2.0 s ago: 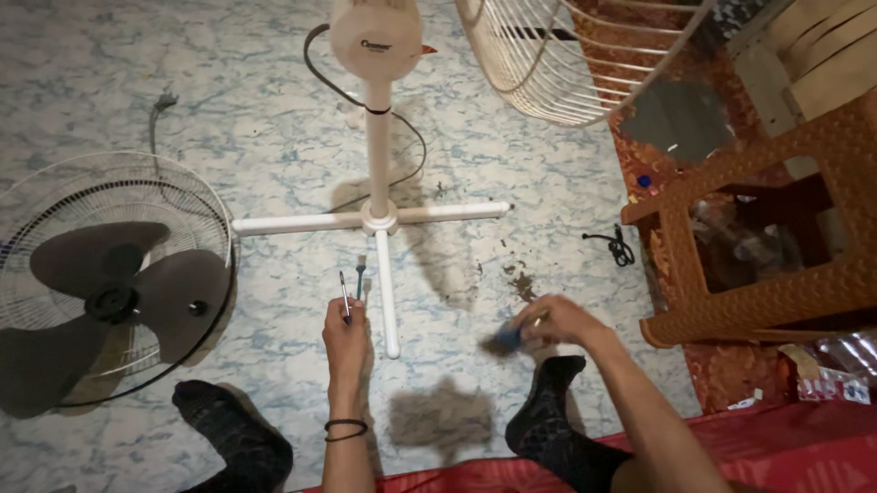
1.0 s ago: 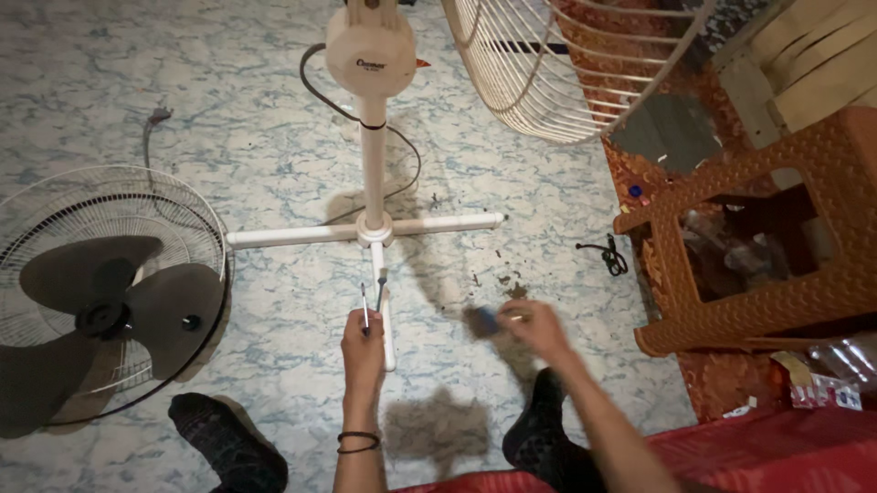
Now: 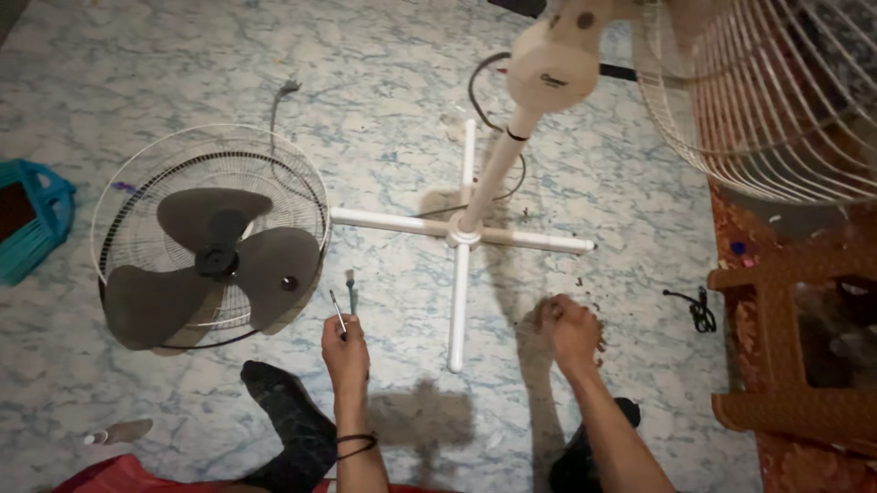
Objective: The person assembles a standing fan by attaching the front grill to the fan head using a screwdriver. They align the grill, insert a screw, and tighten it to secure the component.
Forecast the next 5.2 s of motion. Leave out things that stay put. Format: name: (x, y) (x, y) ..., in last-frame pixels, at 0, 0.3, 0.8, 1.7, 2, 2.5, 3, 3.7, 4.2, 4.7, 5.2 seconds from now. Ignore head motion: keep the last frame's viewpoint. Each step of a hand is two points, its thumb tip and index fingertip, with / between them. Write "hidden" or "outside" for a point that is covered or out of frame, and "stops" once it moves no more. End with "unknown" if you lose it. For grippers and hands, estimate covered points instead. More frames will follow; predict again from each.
blue-handled paintbrush: (544, 314) (443, 280) (421, 278) (420, 256) (406, 294) (380, 332) (368, 317) (321, 322) (365, 263) (411, 355) (356, 353)
small black-handled screwdriver: (340, 320) (316, 329) (316, 334) (337, 326) (333, 325) (326, 327) (302, 332) (288, 339) (295, 335) stops
teal toothbrush: (351, 293) (325, 300) (321, 305) (345, 298) (340, 298) (335, 300) (307, 305) (291, 309) (300, 308) (307, 302) (306, 303)
left hand: (354, 318)/(354, 322) (330, 325)/(330, 328) (328, 328)/(329, 331) (349, 323)/(351, 326) (344, 323)/(348, 325) (338, 324)/(340, 325) (315, 329)/(320, 330) (300, 333)/(298, 334) (309, 331)/(312, 333) stops
right hand: (548, 306)/(549, 306) (457, 283)/(460, 275) (425, 304)/(430, 299) (433, 268)/(434, 264) (404, 289)/(408, 285) (392, 349)/(386, 340) (371, 331)/(371, 328) (323, 335)/(325, 334) (367, 272)/(372, 272) (405, 360)/(417, 361) (358, 370)/(362, 367)

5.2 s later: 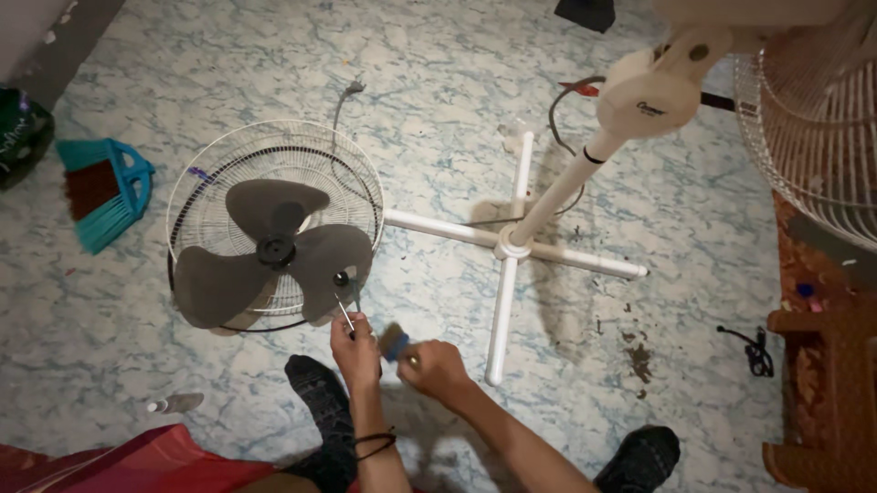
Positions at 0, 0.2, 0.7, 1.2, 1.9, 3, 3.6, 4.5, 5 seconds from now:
blue-handled paintbrush: (399, 348) (442, 391) (578, 377) (600, 362) (556, 351) (618, 290) (609, 288) (656, 314) (557, 331)
small black-handled screwdriver: (347, 319) (354, 319) (389, 315) (423, 311) (487, 325) (499, 324) (500, 325) (513, 331) (512, 329)
teal toothbrush: (356, 292) (364, 293) (403, 289) (440, 287) (508, 308) (520, 311) (522, 310) (535, 316) (535, 314)
left hand: (361, 317)/(360, 318) (368, 317)/(368, 319) (405, 313)/(403, 315) (436, 316)/(436, 317) (500, 330)/(496, 334) (509, 331)/(505, 335) (511, 329)/(506, 334) (525, 335)/(518, 338) (525, 335)/(519, 338)
right hand: (399, 365)/(403, 362) (457, 407)/(454, 401) (587, 395)/(581, 385) (607, 385)/(596, 376) (580, 359)/(570, 347) (610, 297)/(609, 295) (620, 301)/(619, 291) (656, 325)/(652, 314) (571, 347)/(568, 333)

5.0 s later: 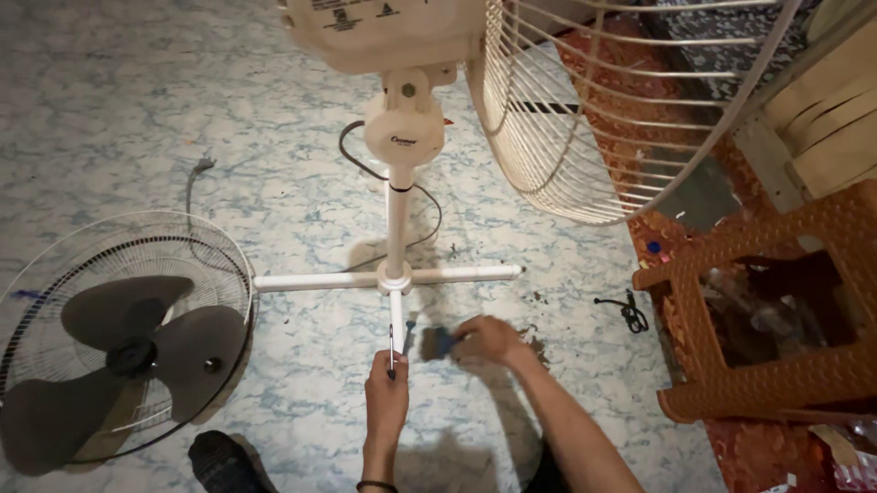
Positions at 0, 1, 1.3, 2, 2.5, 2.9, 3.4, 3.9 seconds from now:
blue-handled paintbrush: (444, 342) (501, 332) (486, 323) (471, 381) stops
small black-handled screwdriver: (391, 356) (375, 371) (386, 368) (408, 379) (413, 390) (403, 388) (350, 391) (358, 398)
teal toothbrush: (408, 334) (388, 352) (399, 351) (424, 370) (429, 378) (423, 372) (410, 378) (407, 408)
left hand: (402, 358)/(400, 362) (391, 366)/(390, 371) (402, 365)/(400, 370) (420, 385)/(422, 379) (426, 397)/(425, 389) (418, 393)/(417, 384) (359, 394)/(357, 381) (365, 421)/(360, 399)
right hand: (461, 353)/(458, 340) (516, 346)/(511, 336) (513, 336)/(508, 328) (466, 438)/(470, 410) (451, 413)/(456, 405) (424, 367)/(421, 367) (418, 374)/(415, 386) (414, 416)/(420, 408)

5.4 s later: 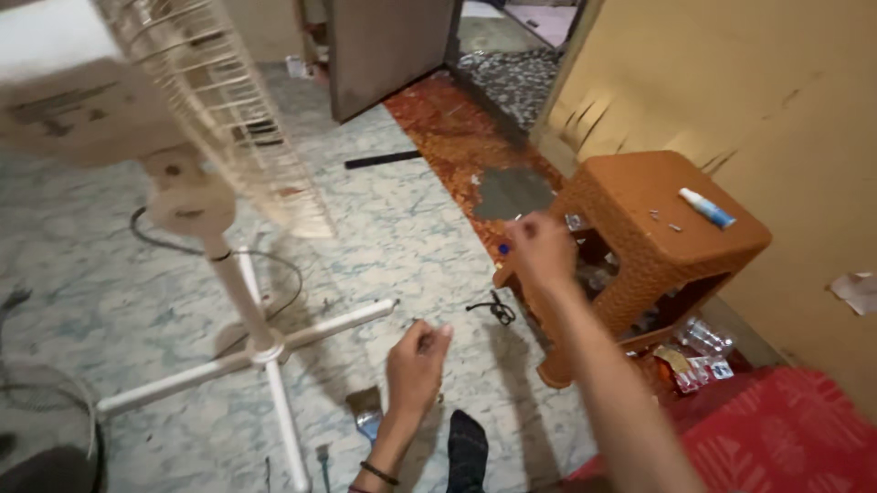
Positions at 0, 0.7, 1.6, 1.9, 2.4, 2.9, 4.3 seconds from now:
white standing fan head with wire grill: (185, 82) (185, 82) (185, 82) (185, 82) (185, 82) (114, 60) (103, 91)
small metal screw: (652, 215) (660, 213) (658, 186) (593, 168) (383, 143) (241, 127) (59, 57)
left hand: (448, 330)/(437, 344) (552, 297)/(548, 274) (567, 245)/(562, 228) (583, 210)/(571, 187) (330, 200)/(242, 192) (214, 256)/(56, 197) outside
right hand: (513, 226)/(521, 232) (668, 214)/(666, 208) (655, 187)/(658, 188) (592, 171)/(588, 172) (391, 146)/(391, 142) (276, 129)/(273, 124) (138, 76)/(139, 67)

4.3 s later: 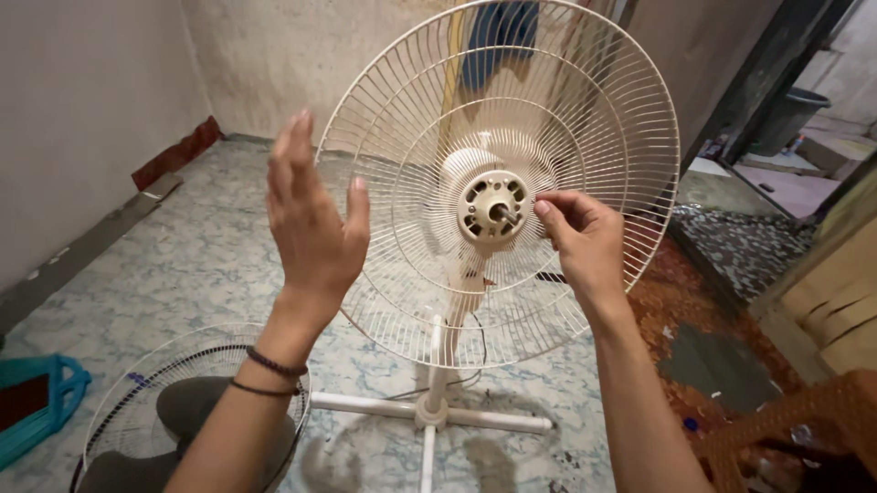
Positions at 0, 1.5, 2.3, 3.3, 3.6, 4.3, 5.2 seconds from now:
small metal screw: (536, 200) (515, 181) (505, 181) (498, 181) stops
left hand: (355, 183)/(308, 116) (342, 128)/(342, 129) stops
right hand: (537, 208)/(535, 201) (516, 185)/(519, 177) (512, 179)/(513, 176) (503, 184)/(515, 177) (506, 180)/(517, 176) (498, 176)/(515, 170) (513, 180)/(518, 174)

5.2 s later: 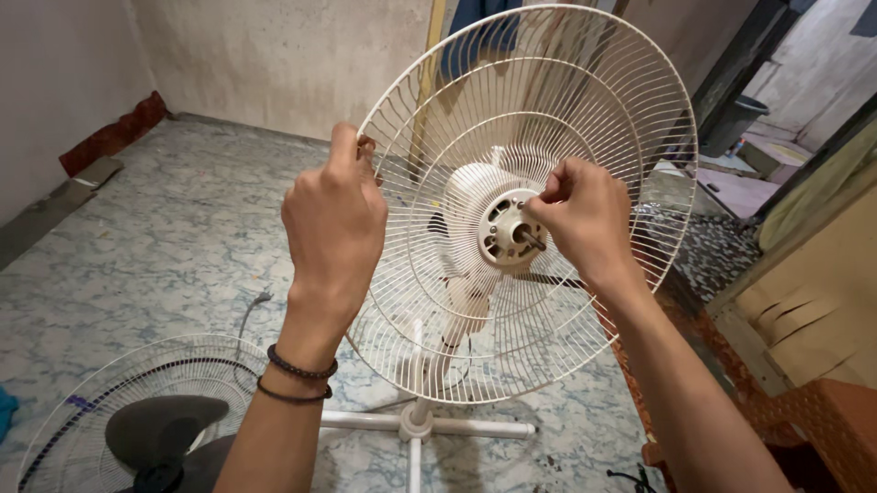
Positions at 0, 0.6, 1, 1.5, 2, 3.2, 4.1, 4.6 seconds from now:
small metal screw: (522, 204) (565, 235) (562, 246) (603, 244) (579, 226) (574, 223) (544, 214) (523, 211)
left hand: (363, 155)/(358, 152) (359, 153)/(357, 147) (351, 142)/(355, 143) (355, 135)/(352, 139) (345, 140)/(367, 155) (358, 126)/(373, 162) (355, 122)/(373, 161) (350, 122)/(375, 161)
right hand: (538, 206)/(546, 201) (566, 234)/(579, 234) (564, 244)/(581, 244) (608, 241)/(624, 245) (579, 223)/(599, 227) (576, 221)/(597, 224) (545, 214)/(558, 209) (527, 213)/(541, 210)

